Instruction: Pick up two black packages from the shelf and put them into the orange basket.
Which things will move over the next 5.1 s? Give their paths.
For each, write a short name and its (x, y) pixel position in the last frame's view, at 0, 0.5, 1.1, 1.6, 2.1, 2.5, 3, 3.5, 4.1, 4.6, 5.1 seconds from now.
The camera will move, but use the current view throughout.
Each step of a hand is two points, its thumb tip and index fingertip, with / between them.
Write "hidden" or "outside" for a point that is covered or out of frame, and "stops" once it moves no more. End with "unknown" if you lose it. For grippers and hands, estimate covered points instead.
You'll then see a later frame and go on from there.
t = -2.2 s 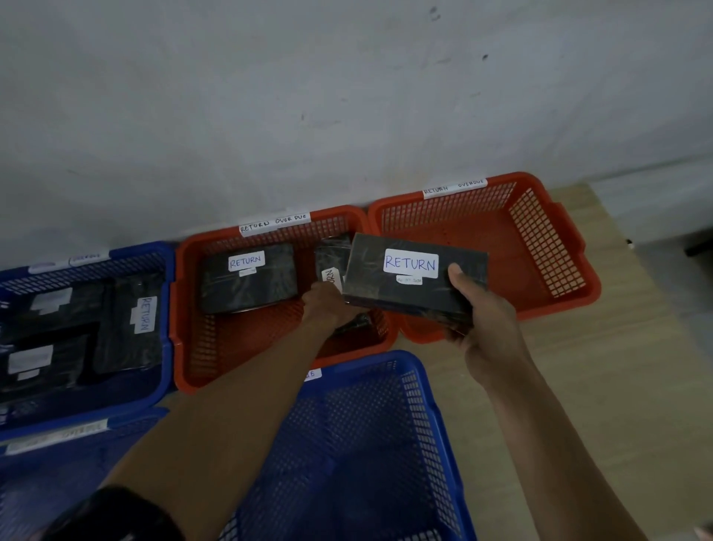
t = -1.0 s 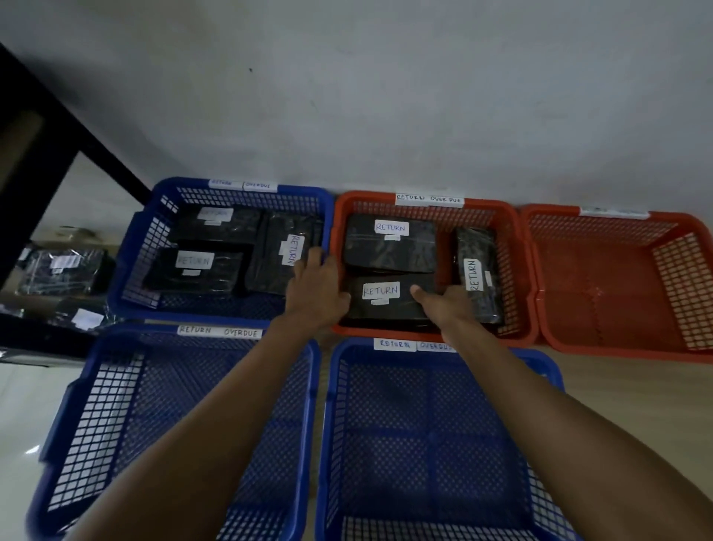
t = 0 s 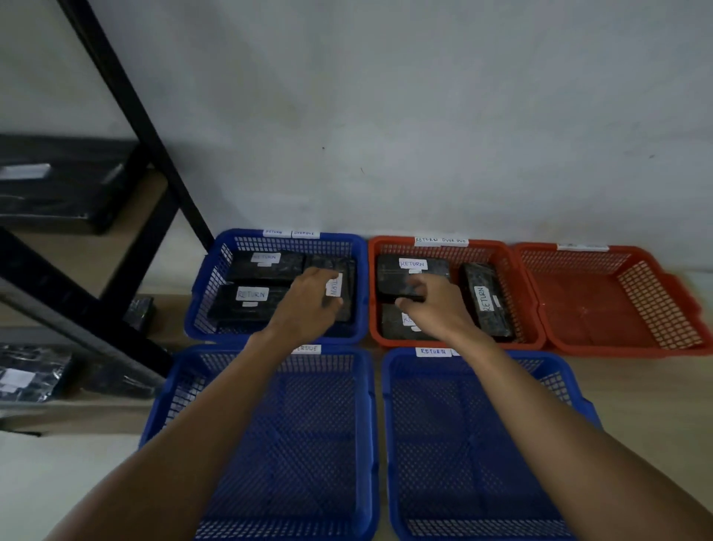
left hand: (338, 298)/(334, 271) (234, 325)/(233, 286) outside outside outside outside outside outside outside outside outside
right hand: (397, 298)/(406, 277) (296, 334)/(310, 300) outside outside outside outside outside outside outside outside outside

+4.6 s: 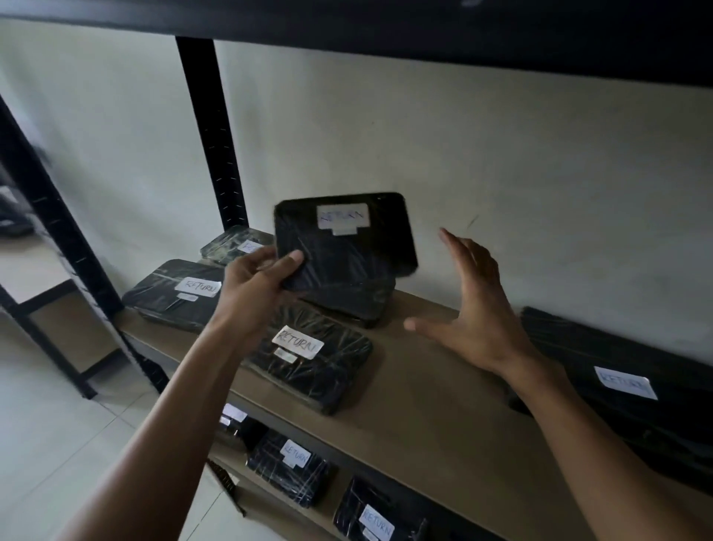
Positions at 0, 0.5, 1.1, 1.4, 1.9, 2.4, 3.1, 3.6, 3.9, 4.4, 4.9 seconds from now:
black rounded package with blue RETURN label: (344, 240) (255, 208) (252, 228) (242, 225) (256, 241) (307, 287) outside hidden hidden hidden hidden
black rounded package with red RETURN label: (303, 354) (303, 354) (303, 354) (296, 347) (350, 339) (417, 430) hidden hidden hidden hidden hidden
left hand: (299, 257)/(303, 255) (218, 220)/(221, 223) (209, 233)/(221, 237) (197, 229)/(208, 233) (209, 244)/(221, 242) (257, 288)/(264, 289) outside unknown
right hand: (404, 322)/(442, 225) (356, 310)/(384, 266) (319, 335)/(350, 377) (300, 355)/(326, 367) (350, 355)/(393, 352) (416, 471)/(467, 484) unknown

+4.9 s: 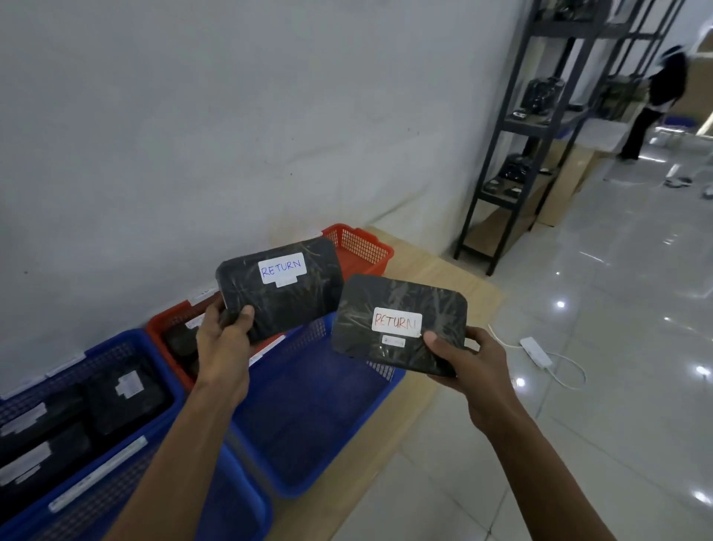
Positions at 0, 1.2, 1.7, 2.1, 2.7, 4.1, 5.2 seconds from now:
black rounded package with blue RETURN label: (280, 288) (299, 250) (308, 249) (309, 261) stops
black rounded package with red RETURN label: (400, 325) (367, 236) (356, 231) (356, 239) (359, 244) (332, 282) (333, 287)
left hand: (249, 309)/(241, 295) (288, 252)/(282, 261) (300, 254)/(288, 261) (302, 267)/(289, 272) (316, 276)/(311, 270) (299, 268)/(296, 262) (325, 284)/(310, 272)
right hand: (426, 334)/(446, 323) (378, 234)/(388, 234) (363, 230)/(377, 228) (365, 235)/(372, 231) (368, 238)/(374, 237) (336, 274)/(343, 267) (334, 279)/(335, 272)

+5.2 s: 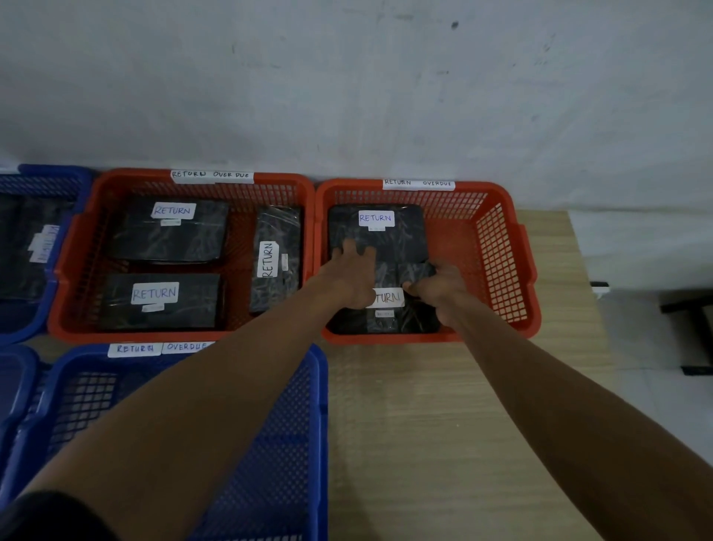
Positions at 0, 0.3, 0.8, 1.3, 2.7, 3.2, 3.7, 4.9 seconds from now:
black rounded package with red RETURN label: (383, 299) (384, 300) (384, 300) (385, 301) (387, 297) (386, 299) (384, 301) (316, 540)
left hand: (368, 292)/(370, 248) (364, 295)/(367, 254) (377, 306)/(367, 258) (374, 309)/(364, 261) (355, 301)/(363, 278) (357, 301)/(362, 285) (362, 310)/(369, 264) outside
right hand: (399, 284)/(419, 265) (402, 284)/(418, 266) (402, 289)/(421, 264) (423, 247)/(428, 245) (416, 239)/(423, 237) (412, 247)/(424, 247) (404, 255)/(424, 238) outside

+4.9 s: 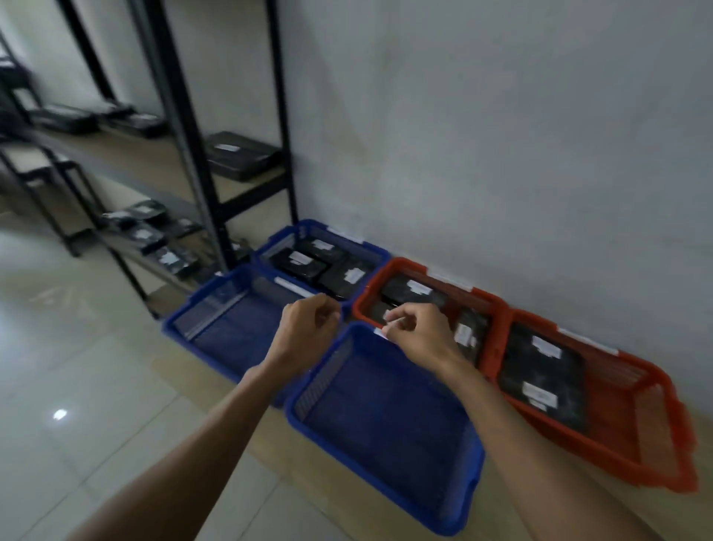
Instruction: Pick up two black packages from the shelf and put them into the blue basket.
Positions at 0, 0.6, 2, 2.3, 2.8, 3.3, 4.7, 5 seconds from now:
black rounded package with red RETURN label: (65, 118) (65, 118) (65, 118) (65, 118) (65, 118) (70, 106) (53, 79) (53, 72)
left hand: (332, 315)/(340, 317) (78, 246)/(74, 238) (23, 108)/(25, 110) (25, 106)/(26, 105) (61, 102)/(57, 99) (64, 98)/(59, 102) (39, 75)/(37, 74) (39, 70)/(35, 72)
right hand: (384, 328)/(386, 324) (145, 250)/(151, 246) (65, 121)/(67, 117) (80, 122)/(81, 118) (88, 111)/(97, 120) (84, 115)/(95, 118) (143, 123)/(157, 130) (144, 120)/(151, 118)

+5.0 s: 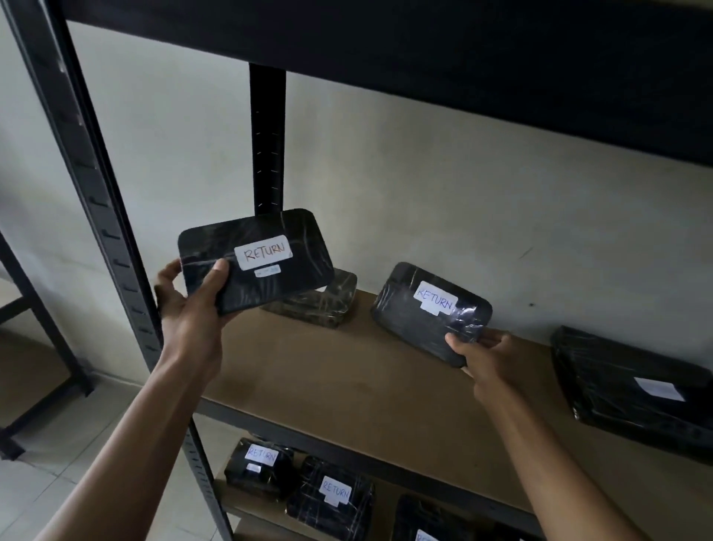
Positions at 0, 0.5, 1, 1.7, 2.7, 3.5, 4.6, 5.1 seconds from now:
black rounded package with red RETURN label: (256, 260) (325, 305) (533, 445) outside outside outside outside outside
black rounded package with blue RETURN label: (431, 313) (481, 298) (679, 434) hidden outside outside outside outside
left hand: (221, 261)/(188, 257) (299, 293)/(279, 278) (508, 418)/(484, 382) outside outside outside outside outside
right hand: (444, 335)/(467, 333) (504, 341)/(529, 332) outside unknown

